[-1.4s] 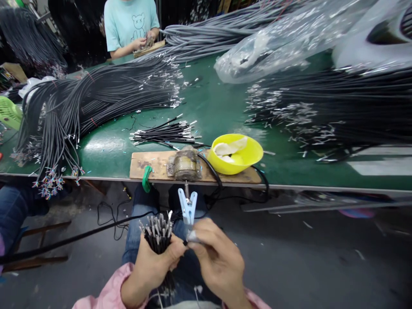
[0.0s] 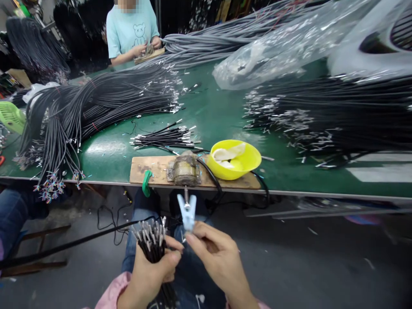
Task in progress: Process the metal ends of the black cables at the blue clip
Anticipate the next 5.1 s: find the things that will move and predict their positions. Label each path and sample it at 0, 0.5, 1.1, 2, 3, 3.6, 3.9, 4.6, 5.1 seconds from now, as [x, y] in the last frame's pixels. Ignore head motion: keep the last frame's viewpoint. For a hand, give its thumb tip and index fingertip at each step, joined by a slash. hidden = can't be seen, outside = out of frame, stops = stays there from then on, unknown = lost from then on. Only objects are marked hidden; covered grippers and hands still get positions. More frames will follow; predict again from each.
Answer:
bundle of short black cables: [154, 251] [158, 248] [163, 248] [153, 246] [156, 247] [153, 239] [153, 239] [160, 250] [159, 250]
left hand: [183, 252]/[183, 251] [182, 250]/[174, 249] [182, 249]/[179, 257] [185, 247]/[178, 245] [183, 247]/[177, 249] [182, 238]/[178, 238] [183, 240]/[181, 242] [179, 252]/[169, 245] [177, 246]/[173, 252]
right hand: [186, 230]/[195, 254] [185, 236]/[184, 251] [182, 241]/[183, 247] [192, 196]/[177, 205] [188, 240]/[182, 243] [189, 196]/[173, 203] [199, 197]/[177, 205] [178, 238]/[179, 249] [183, 236]/[179, 250]

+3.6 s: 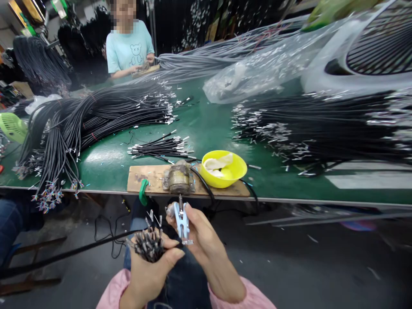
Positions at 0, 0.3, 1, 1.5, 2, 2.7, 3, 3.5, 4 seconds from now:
bundle of short black cables: [150, 249] [150, 249] [158, 261] [156, 261] [158, 260] [147, 254] [150, 248] [150, 260] [160, 265]
left hand: [179, 247]/[175, 248] [180, 249]/[178, 252] [176, 263]/[167, 256] [174, 257]/[171, 264] [183, 263]/[173, 266] [179, 256]/[170, 255] [178, 248]/[170, 247] [178, 262]/[175, 258] [182, 269]/[174, 266]
right hand: [184, 206]/[169, 212] [193, 206]/[173, 214] [175, 248]/[176, 260] [180, 246]/[176, 261] [186, 250]/[184, 260] [185, 207]/[171, 215] [183, 205]/[178, 219] [181, 240]/[189, 260] [173, 251]/[176, 268]

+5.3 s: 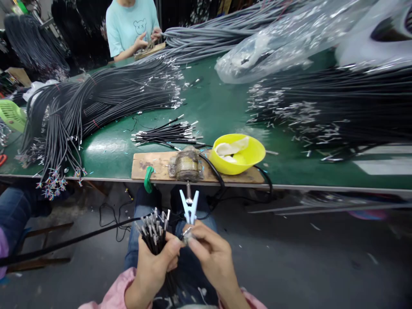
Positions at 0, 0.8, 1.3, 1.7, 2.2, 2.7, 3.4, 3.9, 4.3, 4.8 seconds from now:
bundle of short black cables: [156, 242] [152, 239] [155, 233] [153, 242] [160, 246] [167, 250] [165, 248] [159, 243] [152, 240] [156, 239]
left hand: [179, 238]/[177, 247] [185, 244]/[179, 244] [185, 236]/[180, 236] [180, 240]/[176, 236] [186, 251]/[180, 246] [185, 251]/[172, 243] [187, 246]/[181, 254] [191, 249]/[181, 253] [184, 242]/[180, 243] [185, 239]/[180, 240]
right hand: [187, 231]/[185, 242] [195, 190]/[179, 199] [208, 190]/[189, 210] [195, 225]/[203, 251] [186, 229]/[185, 237] [181, 233]/[187, 251] [185, 234]/[190, 248] [190, 239]/[188, 245] [195, 189]/[178, 200] [214, 201]/[198, 223]

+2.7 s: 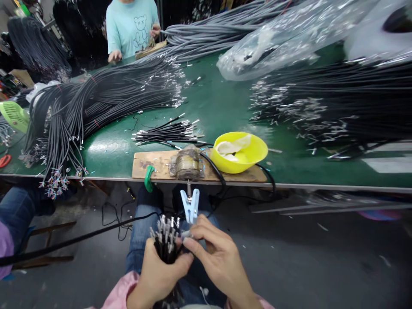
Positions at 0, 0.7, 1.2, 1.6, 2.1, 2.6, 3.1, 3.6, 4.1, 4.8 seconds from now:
bundle of short black cables: [167, 249] [165, 247] [160, 242] [153, 239] [157, 238] [168, 247] [159, 244] [164, 244] [159, 243] [164, 241]
left hand: [186, 251]/[173, 242] [188, 245]/[182, 253] [192, 248]/[181, 252] [185, 241]/[181, 242] [186, 239]/[181, 239] [192, 249]/[192, 248] [186, 244]/[178, 243] [183, 239]/[182, 250] [181, 236]/[178, 246] [185, 243]/[185, 258]
right hand: [182, 232]/[188, 250] [185, 233]/[190, 248] [190, 239]/[188, 244] [196, 189]/[178, 199] [215, 200]/[199, 223] [187, 226]/[193, 242] [193, 227]/[195, 243] [190, 234]/[190, 242] [192, 237]/[187, 246] [197, 245]/[195, 257]

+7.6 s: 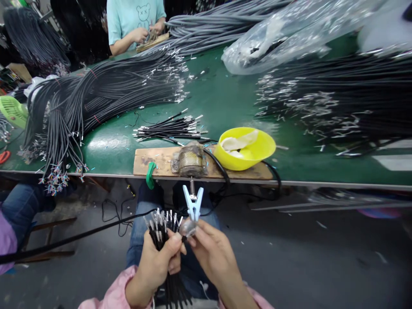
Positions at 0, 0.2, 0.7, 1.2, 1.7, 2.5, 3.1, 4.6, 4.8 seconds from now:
bundle of short black cables: [164, 242] [164, 242] [159, 237] [154, 231] [157, 234] [160, 234] [165, 239] [169, 245] [166, 244]
left hand: [177, 233]/[180, 248] [182, 235]/[180, 246] [190, 240]/[188, 248] [191, 233]/[181, 237] [190, 238]/[182, 240] [163, 217]/[176, 223] [183, 234]/[178, 232] [185, 234]/[184, 245] [183, 236]/[185, 245]
right hand: [189, 227]/[181, 232] [187, 231]/[189, 239] [189, 233]/[189, 243] [195, 185]/[179, 192] [212, 196]/[197, 219] [182, 238]/[171, 236] [178, 227]/[175, 231] [188, 228]/[192, 242] [188, 233]/[189, 243]

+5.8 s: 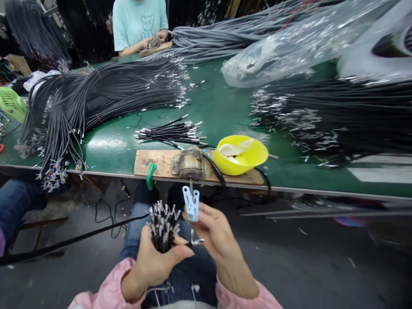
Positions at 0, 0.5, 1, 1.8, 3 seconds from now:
bundle of short black cables: [163, 237] [161, 225] [159, 234] [161, 236] [163, 234]
left hand: [194, 253]/[183, 244] [189, 229]/[179, 228] [182, 234]/[179, 233] [181, 236]/[180, 232] [194, 245]/[184, 247]
right hand: [191, 211]/[186, 215] [192, 187]/[186, 201] [199, 222]/[207, 246] [189, 229]/[182, 238] [197, 236]/[189, 238]

